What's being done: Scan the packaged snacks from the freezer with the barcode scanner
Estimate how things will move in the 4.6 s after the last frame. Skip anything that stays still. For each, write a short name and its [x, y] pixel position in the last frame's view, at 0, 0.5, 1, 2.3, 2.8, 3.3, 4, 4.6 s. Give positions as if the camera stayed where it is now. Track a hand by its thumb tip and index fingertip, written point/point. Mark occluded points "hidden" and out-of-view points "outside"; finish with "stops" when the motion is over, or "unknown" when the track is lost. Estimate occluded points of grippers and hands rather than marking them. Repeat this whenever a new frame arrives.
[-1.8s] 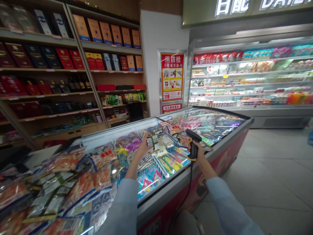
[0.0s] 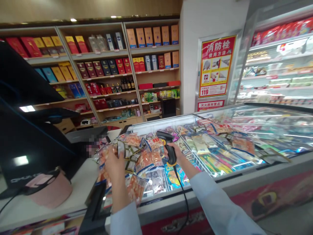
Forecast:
black and yellow barcode scanner: [169, 144] [166, 146] [198, 134] [265, 142] [253, 137] [215, 128] [210, 124] hidden
green and silver snack packet: [122, 151] [126, 154] [133, 154] hidden hidden hidden hidden hidden
orange snack packet with blue trim: hidden hidden [219, 124] [214, 123] [195, 122] [182, 119] [172, 109] [112, 153]
left hand: [121, 151]/[111, 145] [121, 154]/[114, 153] unknown
right hand: [168, 144]/[168, 150] [166, 146]/[166, 153] [197, 134]/[194, 138] [263, 140]/[260, 146] [251, 136]/[247, 140] [212, 128]/[212, 131] [206, 124]/[206, 127] unknown

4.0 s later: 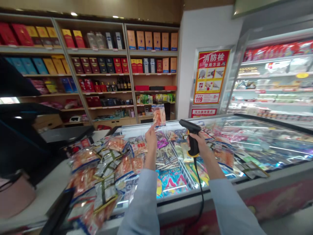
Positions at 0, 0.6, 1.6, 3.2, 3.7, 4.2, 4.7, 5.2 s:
black and yellow barcode scanner: [192, 134] hidden [155, 146] [207, 142] [206, 142] [202, 140] [175, 142] [174, 146]
orange snack packet with blue trim: [159, 115] [85, 158] [88, 163] [91, 163] stops
green and silver snack packet: hidden hidden [182, 139] hidden [184, 133] [158, 134] [149, 134] [150, 134]
left hand: [152, 124]/[157, 124] [87, 165]/[82, 163] [92, 167]/[78, 166] unknown

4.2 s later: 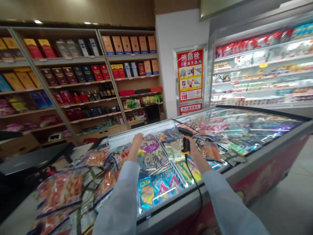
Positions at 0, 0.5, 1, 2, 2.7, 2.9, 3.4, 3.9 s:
black and yellow barcode scanner: [186, 138] [160, 145] [159, 149] [159, 148] [214, 137] [235, 145] [234, 150] [198, 145]
green and silver snack packet: [143, 139] [133, 141] [135, 141] [98, 162] [119, 167] stops
orange snack packet with blue trim: [210, 151] [210, 151] [210, 151] [210, 151] [210, 151] [210, 151] [207, 148] [163, 136]
left hand: [146, 141]/[144, 135] [135, 149]/[132, 142] [134, 149]/[131, 141] [107, 158]/[98, 152] [167, 135]/[165, 129] [193, 145]/[188, 138] [210, 156]/[195, 143] [164, 142]/[160, 133]
right hand: [184, 135]/[183, 138] [158, 146]/[159, 149] [157, 149]/[157, 151] [158, 148]/[158, 152] [212, 136]/[207, 137] [232, 144]/[227, 144] [232, 148]/[227, 149] [197, 144]/[194, 146]

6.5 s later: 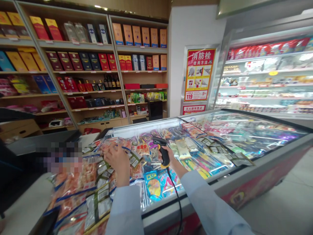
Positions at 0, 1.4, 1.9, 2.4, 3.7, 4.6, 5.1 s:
black and yellow barcode scanner: [163, 149] [223, 149] [225, 147] [223, 149] [225, 149] [172, 139] [168, 145]
green and silver snack packet: [206, 140] [205, 141] [208, 142] [198, 139] hidden [149, 137] [146, 137]
left hand: [121, 149]/[123, 144] [209, 145]/[200, 137] [210, 147]/[200, 137] [200, 143]/[193, 135] unknown
right hand: [162, 146]/[161, 151] [222, 145]/[219, 148] [222, 145]/[219, 148] [223, 145]/[219, 148] [224, 146]/[222, 149] [171, 138]/[170, 140] [165, 145]/[166, 147]

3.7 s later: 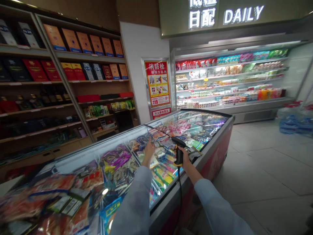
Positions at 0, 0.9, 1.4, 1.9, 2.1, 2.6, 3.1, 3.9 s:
black and yellow barcode scanner: [179, 149] [127, 155] [123, 164] [123, 165] [124, 165] [127, 160] stops
green and silver snack packet: hidden [96, 163] [93, 164] [92, 164] [92, 165] [17, 195] outside outside
right hand: [178, 146]/[177, 149] [125, 155]/[126, 157] [119, 166]/[121, 167] [119, 167]/[121, 169] [120, 165]/[122, 166] [125, 161]/[124, 165] stops

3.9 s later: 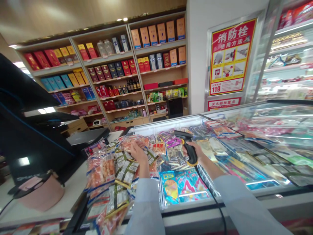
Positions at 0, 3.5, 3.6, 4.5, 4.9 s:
black and yellow barcode scanner: [187, 144] [217, 138] [206, 136] [181, 152] [182, 148]
orange snack packet with blue trim: [219, 129] [169, 138] [163, 138] [151, 139] [143, 139]
left hand: [133, 142]/[138, 141] [165, 131]/[161, 127] [157, 132]/[153, 127] [145, 135]/[145, 131] [140, 137]/[140, 130]
right hand: [186, 142]/[185, 147] [214, 136]/[211, 140] [203, 134]/[201, 137] [177, 154]/[178, 156] [179, 149]/[178, 151]

